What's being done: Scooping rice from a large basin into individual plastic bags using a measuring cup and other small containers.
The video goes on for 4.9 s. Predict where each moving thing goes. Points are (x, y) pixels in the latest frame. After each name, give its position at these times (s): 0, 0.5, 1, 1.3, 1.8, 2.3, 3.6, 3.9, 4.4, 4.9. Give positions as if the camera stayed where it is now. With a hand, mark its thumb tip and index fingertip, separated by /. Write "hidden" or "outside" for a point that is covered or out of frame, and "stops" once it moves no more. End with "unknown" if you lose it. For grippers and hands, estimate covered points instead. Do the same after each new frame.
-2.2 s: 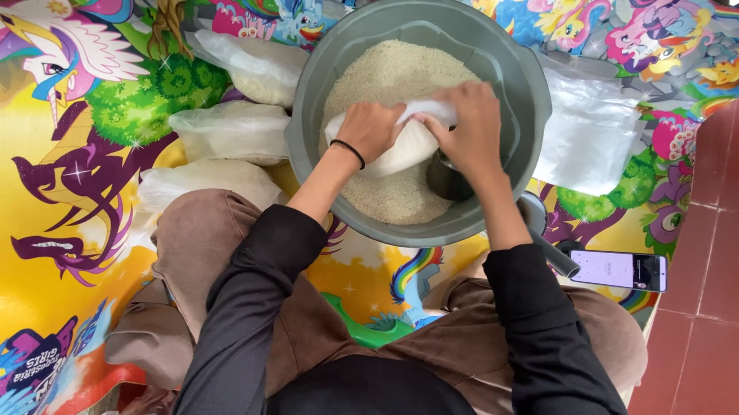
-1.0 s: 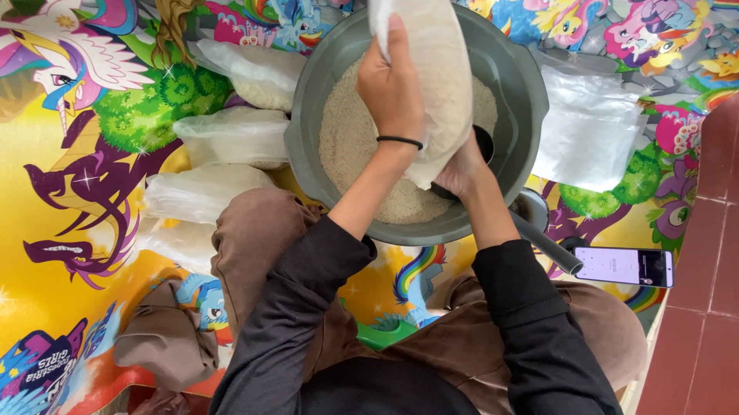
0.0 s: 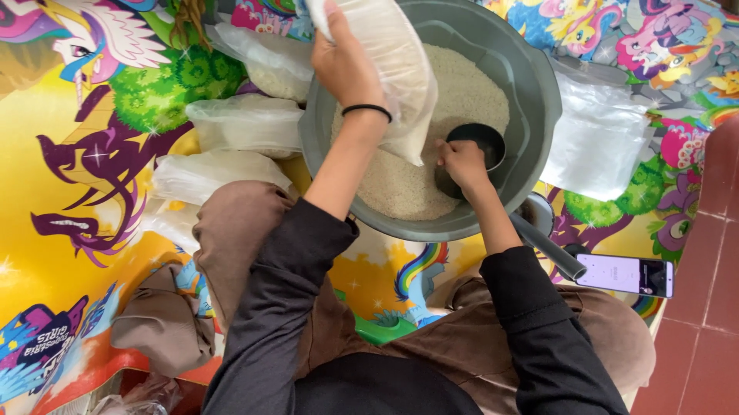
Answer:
plastic bag of rice: (390, 71) (210, 58) (240, 90) (246, 78) (248, 78) (253, 83) (247, 74) stops
metal measuring cup: (471, 158) (471, 158) (471, 158) (471, 158) (471, 158) (486, 168) (387, 116) (374, 153) (377, 161) (389, 160)
dark gray pipe: (548, 249) (548, 249) (548, 249) (548, 249) (548, 249) (548, 249) (548, 249) (548, 249) (587, 239) (614, 188)
left hand: (328, 14)/(353, 13) (104, 29)/(123, 29) (178, 67)/(185, 75) (213, 72)/(216, 79) (225, 72)/(234, 96) (272, 98)/(246, 72) (347, 105)/(345, 89) (340, 140)/(333, 136) (343, 154)/(343, 154) (356, 149)/(353, 144)
right hand: (441, 143)/(441, 168) (445, 140)/(445, 144) (440, 136)/(439, 140) (437, 139)/(435, 144) (459, 134)/(456, 135) (504, 157)/(521, 151) (572, 154)/(571, 150) (536, 232)/(553, 231) (573, 255)/(590, 259) (569, 221)/(578, 219)

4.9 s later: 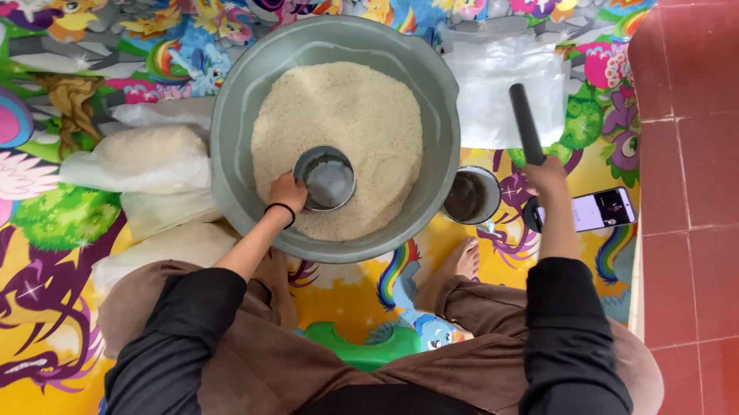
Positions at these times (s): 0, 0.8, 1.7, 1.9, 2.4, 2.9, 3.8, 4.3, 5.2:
metal measuring cup: (323, 179) (326, 179) (265, 142) (254, 134) (268, 120) (251, 104) (264, 119) (310, 185) (324, 193)
dark gray pipe: (528, 129) (501, 126) (501, 117) stops
green and white marbled mug: (471, 195) (471, 195) (508, 168) (521, 120) (360, 68) (329, 57) (343, 144) (367, 152) (363, 164)
left hand: (296, 178)/(296, 174) (299, 178)/(293, 174) (239, 152)/(241, 159) (236, 154)/(243, 160) (239, 137)/(240, 133) (208, 117)/(203, 115) (224, 130)/(219, 122) (281, 172)/(287, 157) (298, 176)/(311, 163)
right hand: (524, 170)/(534, 165) (492, 169)/(502, 188) (523, 154)/(526, 171) (549, 103)/(548, 127) (376, 114)/(393, 97) (357, 107)/(354, 111) (379, 169)/(376, 174) (387, 184)/(382, 175) (384, 177)/(405, 168)

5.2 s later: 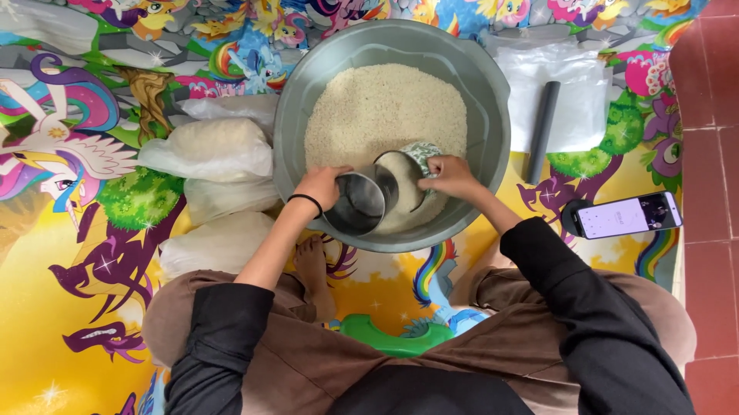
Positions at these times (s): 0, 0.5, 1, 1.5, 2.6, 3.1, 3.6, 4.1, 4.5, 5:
metal measuring cup: (359, 198) (346, 174) (346, 184) (353, 183) (386, 166) (365, 173) (370, 170) (380, 176) stops
green and white marbled mug: (410, 175) (411, 169) (430, 146) (448, 140) (459, 116) (463, 118) (453, 115) (441, 112) (415, 87) (383, 108)
left hand: (336, 180)/(348, 168) (313, 167)/(312, 175) (324, 189)/(319, 193) (337, 188)/(334, 194) (366, 173)/(364, 170) (344, 178)/(340, 177) (355, 172)/(346, 173) (354, 133)/(334, 132) (349, 88)/(350, 110) (331, 61)/(361, 107)
right hand: (418, 184)/(441, 177) (437, 167)/(448, 148) (449, 166)/(459, 159) (474, 162)/(482, 158) (480, 136)/(483, 134) (488, 138)/(489, 137) (482, 135)/(484, 133) (471, 136)/(473, 132) (436, 122)/(450, 112) (430, 105)/(431, 121)

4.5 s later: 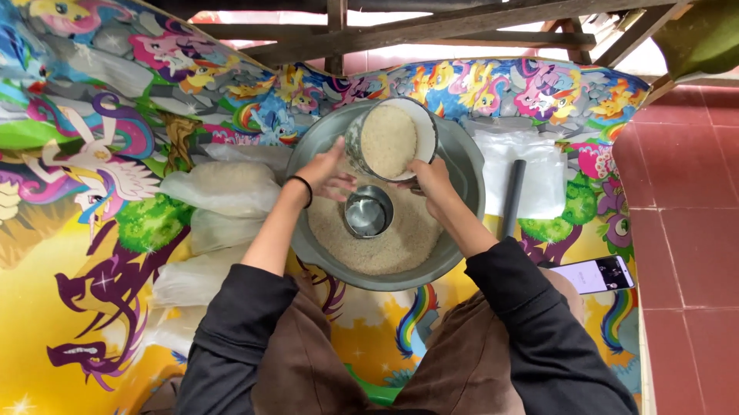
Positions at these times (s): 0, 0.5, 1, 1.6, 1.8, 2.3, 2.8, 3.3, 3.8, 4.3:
green and white marbled mug: (393, 139) (368, 151) (366, 139) (363, 132) (364, 129) (368, 123) (367, 118) stops
left hand: (343, 135)/(342, 156) (332, 111)/(351, 153) (331, 103)/(358, 131) (327, 102)/(354, 117) (327, 104)/(352, 117) (332, 105)/(332, 106) (332, 111)/(340, 93) (330, 112)/(331, 95) stops
right hand: (408, 163)/(420, 160) (403, 151)/(405, 163) (407, 102)/(393, 158) (401, 111)/(391, 135) (405, 113)/(399, 112) (407, 116)/(401, 107) (405, 115)/(403, 100) (405, 115)/(402, 95) stops

